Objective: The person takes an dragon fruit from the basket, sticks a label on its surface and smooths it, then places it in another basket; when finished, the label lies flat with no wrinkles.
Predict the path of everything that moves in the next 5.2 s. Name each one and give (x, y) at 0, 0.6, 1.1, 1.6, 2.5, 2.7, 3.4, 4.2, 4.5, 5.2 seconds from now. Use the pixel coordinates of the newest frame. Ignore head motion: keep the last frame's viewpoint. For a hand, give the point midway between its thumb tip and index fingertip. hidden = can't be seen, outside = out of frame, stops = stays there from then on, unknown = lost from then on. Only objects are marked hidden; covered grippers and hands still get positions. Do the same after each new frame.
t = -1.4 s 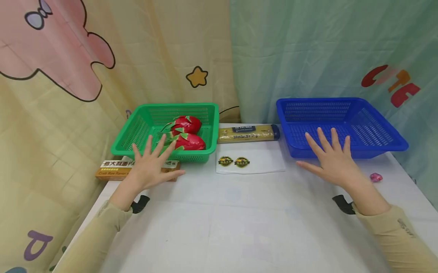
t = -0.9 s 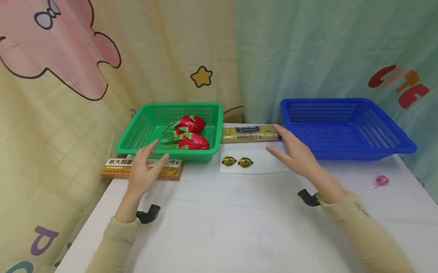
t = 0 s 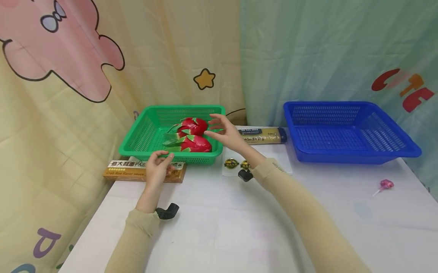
red dragon fruit with green leaves: (196, 144) (196, 144) (194, 144) (195, 143) (197, 134) (204, 130) (252, 176) (259, 198) stops
left hand: (168, 153) (168, 153) (168, 154) (168, 154) (168, 153) (169, 153) (202, 164) (248, 200) (246, 201) (230, 172)
right hand: (206, 124) (189, 132) (188, 139) (190, 143) (200, 127) (210, 123) (260, 171) (266, 193) (270, 195) (265, 165)

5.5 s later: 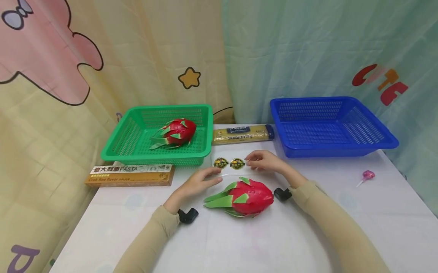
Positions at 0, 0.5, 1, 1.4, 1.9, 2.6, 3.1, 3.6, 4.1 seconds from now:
round black and gold label: (237, 164) (237, 164) (237, 162) (252, 160) (264, 194) (257, 200) (256, 201) (255, 197) (254, 197)
left hand: (219, 175) (219, 177) (220, 177) (218, 175) (240, 189) unknown
right hand: (246, 163) (242, 164) (243, 163) (258, 161) (269, 193) (262, 202) (254, 187) (248, 189) (249, 185)

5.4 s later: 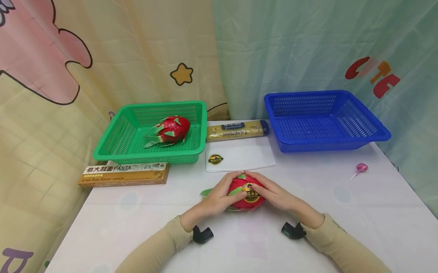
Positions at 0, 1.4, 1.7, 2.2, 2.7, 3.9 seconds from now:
red dragon fruit with green leaves: (245, 192) (244, 192) (245, 193) (258, 195) hidden (302, 130)
round black and gold label: (251, 193) (251, 193) (250, 194) (268, 194) hidden (306, 134)
left hand: (244, 183) (242, 182) (243, 181) (256, 179) (266, 140) (267, 133)
right hand: (246, 182) (248, 184) (246, 184) (261, 190) unknown

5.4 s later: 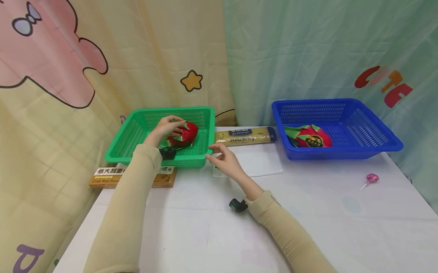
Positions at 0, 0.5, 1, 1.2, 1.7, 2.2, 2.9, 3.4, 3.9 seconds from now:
red dragon fruit with green leaves: (183, 134) (184, 133) (184, 122) (190, 117) (239, 168) (251, 191) (251, 197) stops
left hand: (182, 121) (181, 122) (174, 107) (179, 101) (238, 147) (244, 190) (237, 191) (212, 173) (213, 174)
right hand: (206, 151) (206, 152) (207, 152) (217, 148) (249, 164) (263, 190) (264, 190) (249, 160) (233, 162)

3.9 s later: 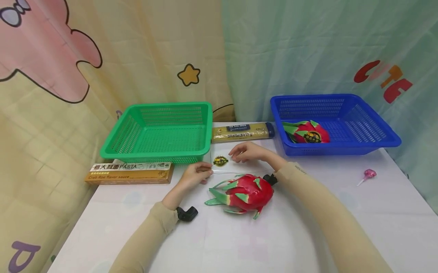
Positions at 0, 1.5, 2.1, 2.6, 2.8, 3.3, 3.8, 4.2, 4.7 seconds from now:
round black and gold label: (220, 161) (227, 149) (237, 165) (255, 189) (260, 196) (260, 196) (262, 191) stops
left hand: (211, 170) (216, 169) (227, 170) (243, 192) (248, 197) (249, 186) (250, 184) (250, 184) (255, 189)
right hand: (231, 158) (234, 151) (248, 171) (262, 187) (268, 192) (265, 192) (266, 188) (266, 188) (259, 180)

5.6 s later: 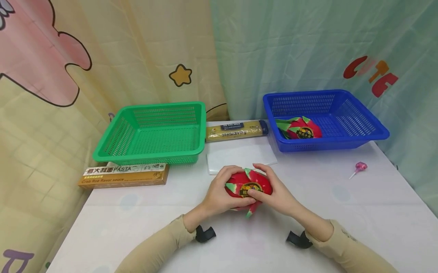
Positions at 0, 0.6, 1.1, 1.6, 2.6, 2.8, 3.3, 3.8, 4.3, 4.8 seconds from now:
red dragon fruit with green leaves: (248, 187) (250, 191) (250, 192) (249, 192) (249, 192) (250, 192) (249, 192) (248, 192) (251, 193) (264, 209)
round black and gold label: (250, 190) (253, 193) (253, 193) (250, 195) (251, 196) (253, 197) (253, 193) (249, 194) (254, 196) (271, 218)
left hand: (248, 185) (249, 181) (245, 179) (245, 180) (253, 191) (253, 189) (245, 180) (250, 186) (247, 184) (257, 194)
right hand: (249, 180) (252, 180) (253, 179) (250, 182) (252, 180) (253, 180) (247, 188) (250, 181) (248, 189) (264, 203)

